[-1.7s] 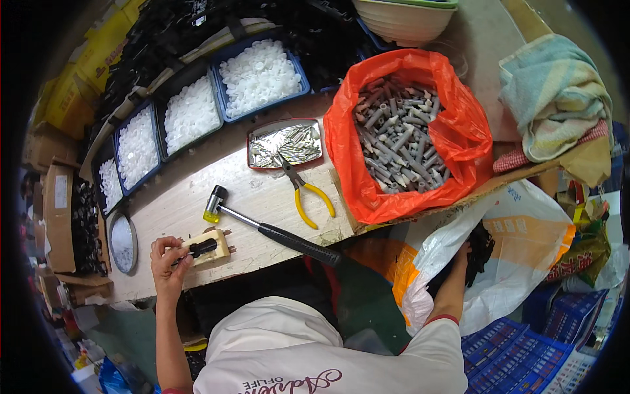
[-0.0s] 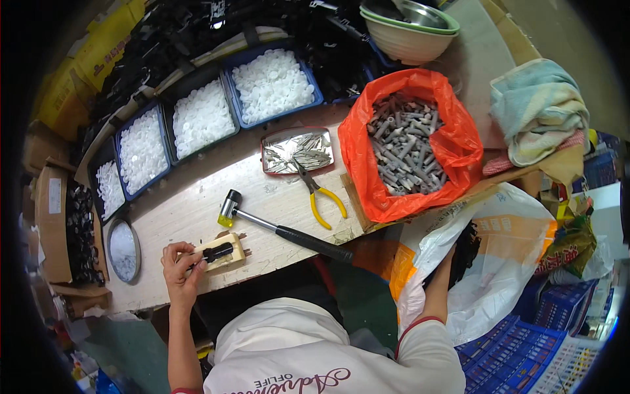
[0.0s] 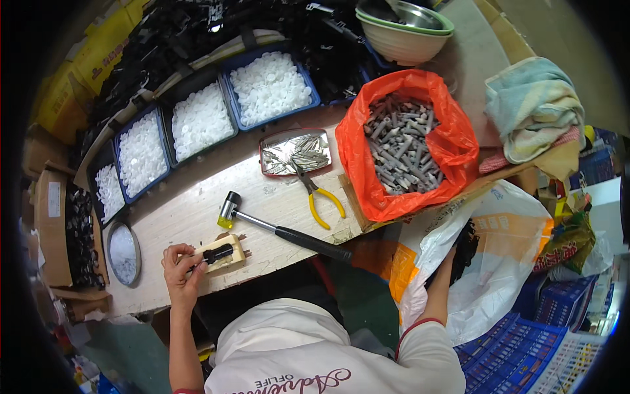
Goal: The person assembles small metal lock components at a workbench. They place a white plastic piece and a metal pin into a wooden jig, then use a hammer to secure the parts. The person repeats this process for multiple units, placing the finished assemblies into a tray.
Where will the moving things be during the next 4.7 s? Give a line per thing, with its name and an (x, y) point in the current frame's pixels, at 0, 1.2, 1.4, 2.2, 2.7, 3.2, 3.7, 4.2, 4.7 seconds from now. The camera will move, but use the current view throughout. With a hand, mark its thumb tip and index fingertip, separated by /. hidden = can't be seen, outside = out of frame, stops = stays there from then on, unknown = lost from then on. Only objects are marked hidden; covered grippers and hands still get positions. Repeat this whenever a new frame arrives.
bunch of long black plastic covers: (467, 246) (168, 198) (185, 205) (201, 183) (184, 196) stops
black plastic housing with white gears: (217, 253) (196, 264) stops
long black plastic cover: hidden (162, 279) (162, 279) (208, 254) (232, 242) (242, 231) stops
small white plastic rod: hidden hidden hidden hidden hidden hidden (111, 172) (108, 257) hidden
left hand: (205, 268)/(199, 260) (217, 255)/(209, 240) (213, 244)/(205, 228) (212, 207)/(209, 202) (172, 204)/(169, 201) (123, 172)/(122, 169) (111, 174)/(111, 170) (107, 251)/(103, 248) (132, 259)/(130, 258)
right hand: (442, 230)/(450, 227) (201, 215)/(167, 177) (214, 209)/(182, 184) (280, 226)/(279, 208) (281, 234)/(275, 220) (331, 178)/(335, 165) (405, 138)/(410, 131) (434, 89)/(433, 83) (276, 164)/(263, 144)

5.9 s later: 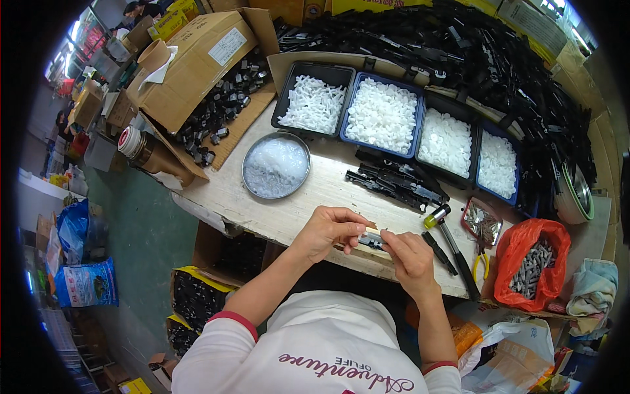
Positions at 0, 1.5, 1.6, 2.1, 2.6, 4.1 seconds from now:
yellow-faced mallet with black handle: (456, 252) (456, 252) (456, 252) (456, 252) (456, 252) (441, 264)
black plastic housing with white gears: (372, 241) (372, 241) (372, 241) (372, 241) (372, 241) (389, 248)
long black plastic cover: (440, 253) (440, 253) (440, 253) (435, 247) (409, 240) (390, 244)
small white plastic rod: (370, 230) (391, 251) (391, 251) (395, 252) (377, 243) hidden
small grey plastic cylinder: (383, 235) (406, 256) (406, 256) (407, 257) (407, 257) hidden
left hand: (362, 226)/(367, 224) (382, 253)/(387, 249) (381, 253)/(387, 249) (379, 253)/(384, 250) (362, 250)/(366, 234) (358, 249)/(387, 250)
right hand: (386, 246)/(386, 231) (413, 254)/(416, 255) (413, 254)/(416, 254) (436, 259)/(441, 248) (406, 254)/(414, 232) (441, 266)/(442, 254)

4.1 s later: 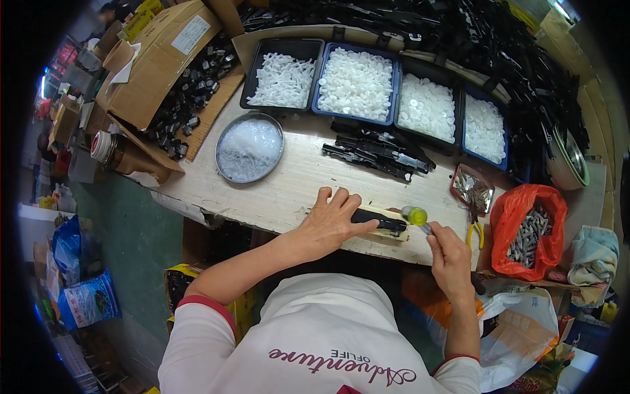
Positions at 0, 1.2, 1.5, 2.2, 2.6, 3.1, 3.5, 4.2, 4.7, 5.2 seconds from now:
yellow-faced mallet with black handle: (433, 236) (405, 225) (397, 226) (387, 243) (437, 228) (440, 236) stops
yellow-handled pliers: (474, 225) (474, 225) (474, 225) (474, 225) (474, 225) (475, 227) (387, 240) (363, 250) (470, 222) (483, 223)
black plastic housing with white gears: (376, 224) (365, 219) (365, 219) (365, 219) (386, 225) (348, 216) (333, 240) (308, 259) hidden hidden
long black plastic cover: (376, 219) (365, 216) (365, 216) (365, 216) (386, 223) (349, 217) (333, 240) (308, 259) hidden hidden
left hand: (344, 227)/(374, 226) (346, 222)/(357, 184) (326, 228)/(325, 183) (316, 220)/(325, 173) (374, 228)/(396, 212) (353, 192)/(361, 174) (351, 218)/(358, 209) (327, 233)/(335, 240) (226, 230)/(217, 215) (195, 145)/(182, 139)
right hand: (434, 239)/(434, 226) (395, 219)/(396, 209) (374, 215)/(379, 209) (367, 238)/(369, 225) (438, 231)/(445, 220) (465, 231)/(471, 232) (379, 248)/(386, 241) (362, 263)/(372, 254) (461, 224)/(467, 229) (474, 230)/(481, 231)

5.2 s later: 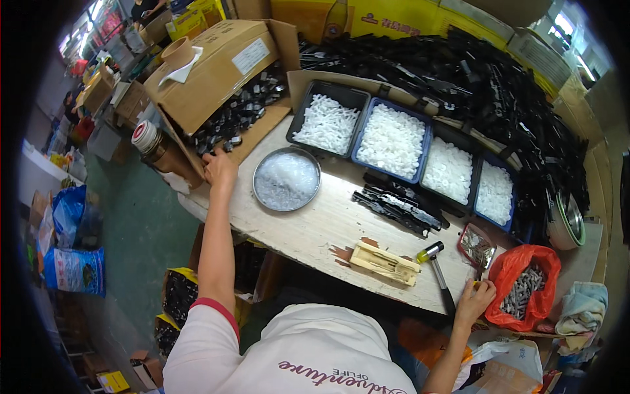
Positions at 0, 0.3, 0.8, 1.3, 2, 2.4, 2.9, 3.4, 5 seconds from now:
handful of small silver-black caps: (219, 151) (238, 171) (246, 179) (245, 179) (245, 181) (242, 176) stops
bunch of black plastic housings: hidden hidden hidden (393, 80) (415, 35) (424, 125) (451, 158) stops
long black plastic housing: hidden hidden hidden hidden hidden hidden hidden (430, 184) (397, 267)
left hand: (230, 161)/(218, 152) (240, 177)/(230, 161) (249, 189)/(242, 180) (250, 193)/(242, 184) (241, 184)/(237, 180) (243, 182)/(236, 177) (233, 182)/(229, 175) (229, 184)/(227, 175) (335, 251)/(337, 242)
right hand: (473, 282)/(479, 284) (471, 266)/(475, 266) (415, 147)/(415, 143) (381, 83)/(383, 68) (401, 39)/(404, 17) (426, 141)/(422, 117) (471, 139)/(474, 135) (433, 206)/(434, 198) (350, 273)/(363, 243)

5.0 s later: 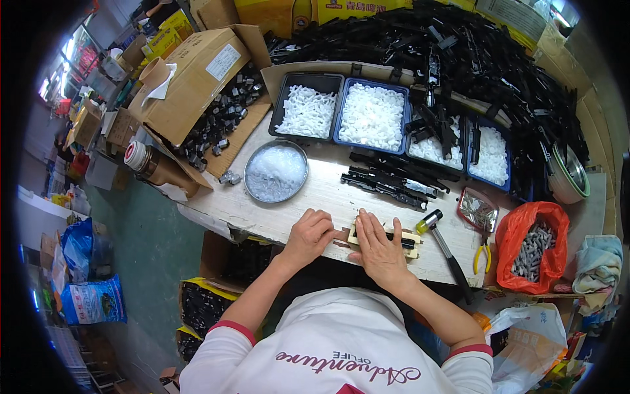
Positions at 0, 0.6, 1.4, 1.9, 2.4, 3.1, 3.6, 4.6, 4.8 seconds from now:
long black plastic housing: (396, 240) (388, 239) (377, 242) stops
small white plastic gear: hidden hidden hidden hidden (364, 142) (381, 231) (380, 234) (373, 238) (371, 238)
thin metal pin: hidden hidden hidden hidden hidden (388, 228) (384, 229) (377, 236) hidden
left hand: (333, 234)/(334, 224) (358, 239)/(362, 225) (364, 210)/(363, 206) (367, 140)/(364, 135) (364, 145)/(366, 141) (381, 237)/(384, 210) (381, 239)/(382, 211) (368, 234)/(373, 221) (369, 235)/(374, 223)
right hand: (352, 254)/(360, 222) (416, 236)/(418, 226) (460, 216)/(461, 210) (473, 206)/(473, 204) (476, 204)/(475, 200) (390, 226)/(392, 224) (386, 227)/(390, 226) (383, 235)/(385, 233) (381, 238)/(379, 233)

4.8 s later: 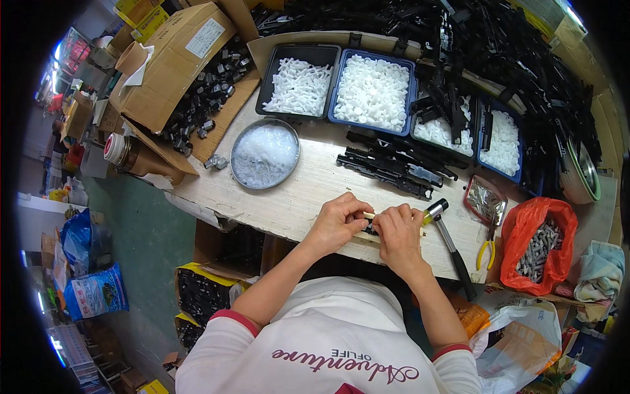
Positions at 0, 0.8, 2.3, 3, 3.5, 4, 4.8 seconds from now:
small white plastic gear: hidden hidden (389, 239) (380, 231) (375, 227) (371, 226) (369, 228)
thin metal pin: hidden hidden (394, 236) (383, 232) (379, 232) (375, 231) hidden
left hand: (367, 225)/(373, 211) (428, 131)/(421, 127) (382, 243)/(386, 238) (370, 233)/(379, 226) (376, 239)/(381, 221) (372, 239)/(377, 223) (372, 237)/(376, 224)
right hand: (380, 228)/(378, 223) (472, 196)/(474, 192) (398, 229)/(394, 229) (389, 238)/(391, 234) (388, 236)/(386, 230) (385, 236)/(385, 230) (400, 234)/(396, 226)

